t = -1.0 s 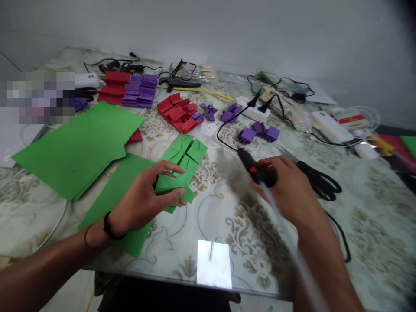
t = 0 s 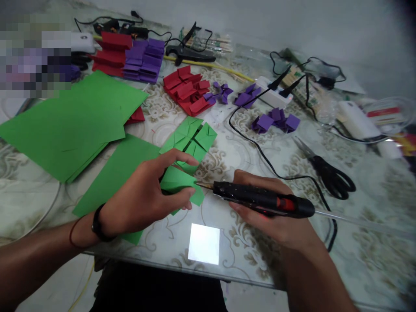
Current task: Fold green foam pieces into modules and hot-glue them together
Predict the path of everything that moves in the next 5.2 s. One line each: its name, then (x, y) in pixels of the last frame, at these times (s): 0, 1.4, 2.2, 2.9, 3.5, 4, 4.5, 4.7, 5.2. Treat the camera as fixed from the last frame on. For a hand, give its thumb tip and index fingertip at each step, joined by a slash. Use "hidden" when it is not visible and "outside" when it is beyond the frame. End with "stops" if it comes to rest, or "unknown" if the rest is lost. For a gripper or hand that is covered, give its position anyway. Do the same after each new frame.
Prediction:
small folded green module: (181, 185) (179, 181) (176, 177) (176, 174) (176, 172) (175, 171) (176, 171) (178, 174) (193, 199)
black hot glue gun: (262, 198) (265, 199) (269, 200) (267, 200) (263, 201) (257, 200) (255, 184) (246, 167) (246, 165)
left hand: (192, 190)/(197, 167) (190, 186)/(194, 165) (188, 179)/(187, 159) (189, 176)/(186, 157) (189, 173)/(185, 155) (189, 172)/(185, 156) (192, 174)/(186, 157) (191, 176)/(188, 158) (203, 197)/(209, 174)
right hand: (226, 201)/(248, 210) (226, 199)/(251, 211) (231, 201)/(254, 211) (229, 201)/(252, 211) (229, 200)/(255, 212) (225, 200)/(246, 211) (227, 184)/(244, 191) (240, 175)/(246, 167) (210, 197)/(212, 197)

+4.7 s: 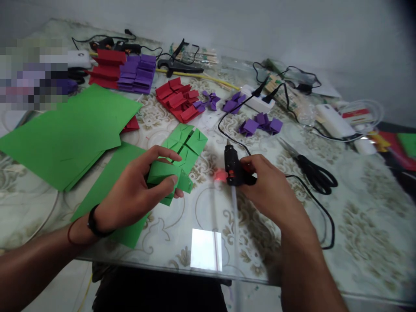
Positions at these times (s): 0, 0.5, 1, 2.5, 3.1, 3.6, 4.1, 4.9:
small folded green module: (170, 177) (184, 199) (183, 204) (190, 201) (189, 202) (187, 204) (187, 201) (191, 200)
left hand: (182, 178)/(178, 162) (193, 197)/(198, 176) (191, 213)/(207, 185) unknown
right hand: (230, 176)/(235, 168) (200, 197)/(203, 198) (191, 210)/(200, 200) (192, 202)/(204, 205) (191, 201)/(204, 211) (197, 194)/(206, 208) (194, 197)/(205, 210) (194, 197)/(211, 210)

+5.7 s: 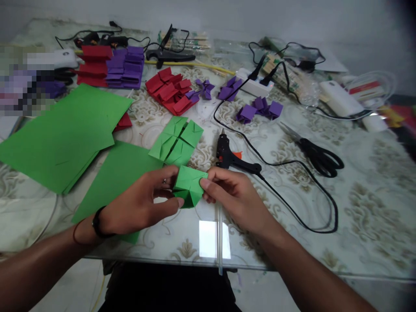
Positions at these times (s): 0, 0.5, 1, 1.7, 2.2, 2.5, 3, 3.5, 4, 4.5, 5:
small folded green module: (189, 185) (183, 192) (184, 199) (183, 198) (181, 200) (181, 200) (180, 201) (179, 201) (179, 198) (182, 194) (183, 183)
left hand: (189, 200)/(188, 195) (191, 196)/(189, 201) (192, 200)/(191, 207) (191, 198)/(184, 210) (192, 198)/(184, 212) (192, 197)/(188, 209) (189, 200)/(176, 214) (188, 199)/(174, 212) (187, 195)/(171, 208) (193, 190)/(182, 205) (190, 194)/(184, 196)
right hand: (197, 181)/(209, 196) (186, 192)/(203, 200) (188, 196)/(201, 204) (189, 197)/(204, 206) (196, 186)/(201, 206) (197, 182)/(200, 201) (188, 197)/(199, 202) (203, 183)/(205, 194) (201, 182)/(199, 182) (194, 186)/(198, 192) (200, 178)/(200, 171)

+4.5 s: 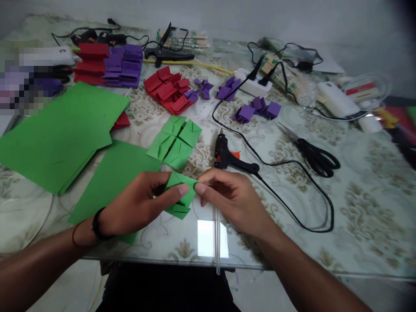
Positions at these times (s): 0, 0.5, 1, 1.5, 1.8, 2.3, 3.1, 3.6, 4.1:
small folded green module: (179, 194) (180, 183) (181, 184) (179, 184) (178, 186) (180, 189) (178, 192) (179, 189) (179, 184)
left hand: (190, 189)/(180, 205) (187, 194)/(181, 196) (186, 191)/(181, 197) (184, 196)/(180, 193) (185, 195)/(176, 195) (184, 193)/(171, 198) (181, 193)/(170, 200) (178, 197)/(180, 197) (167, 186)/(184, 177)
right hand: (191, 186)/(196, 192) (198, 177)/(197, 171) (189, 195)/(187, 174) (188, 189)/(184, 177) (191, 187)/(185, 186) (195, 191)/(195, 201) (195, 192)/(198, 202) (194, 186)/(189, 183) (197, 184)/(187, 178)

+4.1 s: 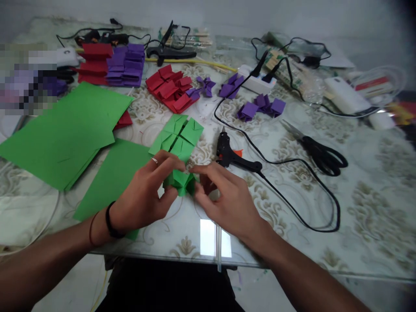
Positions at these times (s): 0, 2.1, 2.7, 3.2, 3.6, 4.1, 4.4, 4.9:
small folded green module: (180, 182) (178, 189) (172, 193) (176, 201) (176, 197) (174, 191) (176, 189) (176, 187)
right hand: (198, 182)/(189, 176) (193, 181)/(189, 183) (188, 187)/(183, 193) (207, 170)/(202, 179) (233, 148)/(230, 172) (191, 193)/(179, 194) (194, 190)/(183, 195) (192, 191)/(192, 201)

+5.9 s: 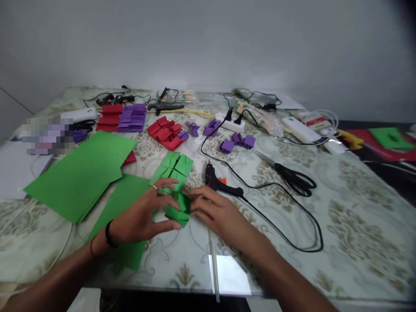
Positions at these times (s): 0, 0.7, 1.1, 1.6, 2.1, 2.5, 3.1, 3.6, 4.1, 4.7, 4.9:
small folded green module: (179, 208) (179, 203) (180, 205) (180, 220) (178, 221) (179, 213) (181, 217) (180, 208) (169, 206) (170, 211) (171, 212)
left hand: (179, 223)/(178, 213) (177, 214)/(178, 215) (178, 212)/(170, 192) (183, 224)/(174, 219) (178, 219)/(181, 211) (177, 213)/(178, 198) (179, 219)/(183, 220) (175, 211)/(171, 212) (178, 215)/(171, 205) (177, 216)/(181, 192) (177, 217)/(184, 195)
right hand: (191, 209)/(190, 214) (191, 203)/(188, 194) (189, 206)/(189, 206) (182, 225)/(176, 211) (187, 201)/(189, 204) (191, 198)/(194, 205) (191, 201)/(191, 204) (195, 199)/(195, 204) (190, 208)/(190, 212) (189, 212)/(184, 216) (189, 212)/(187, 219)

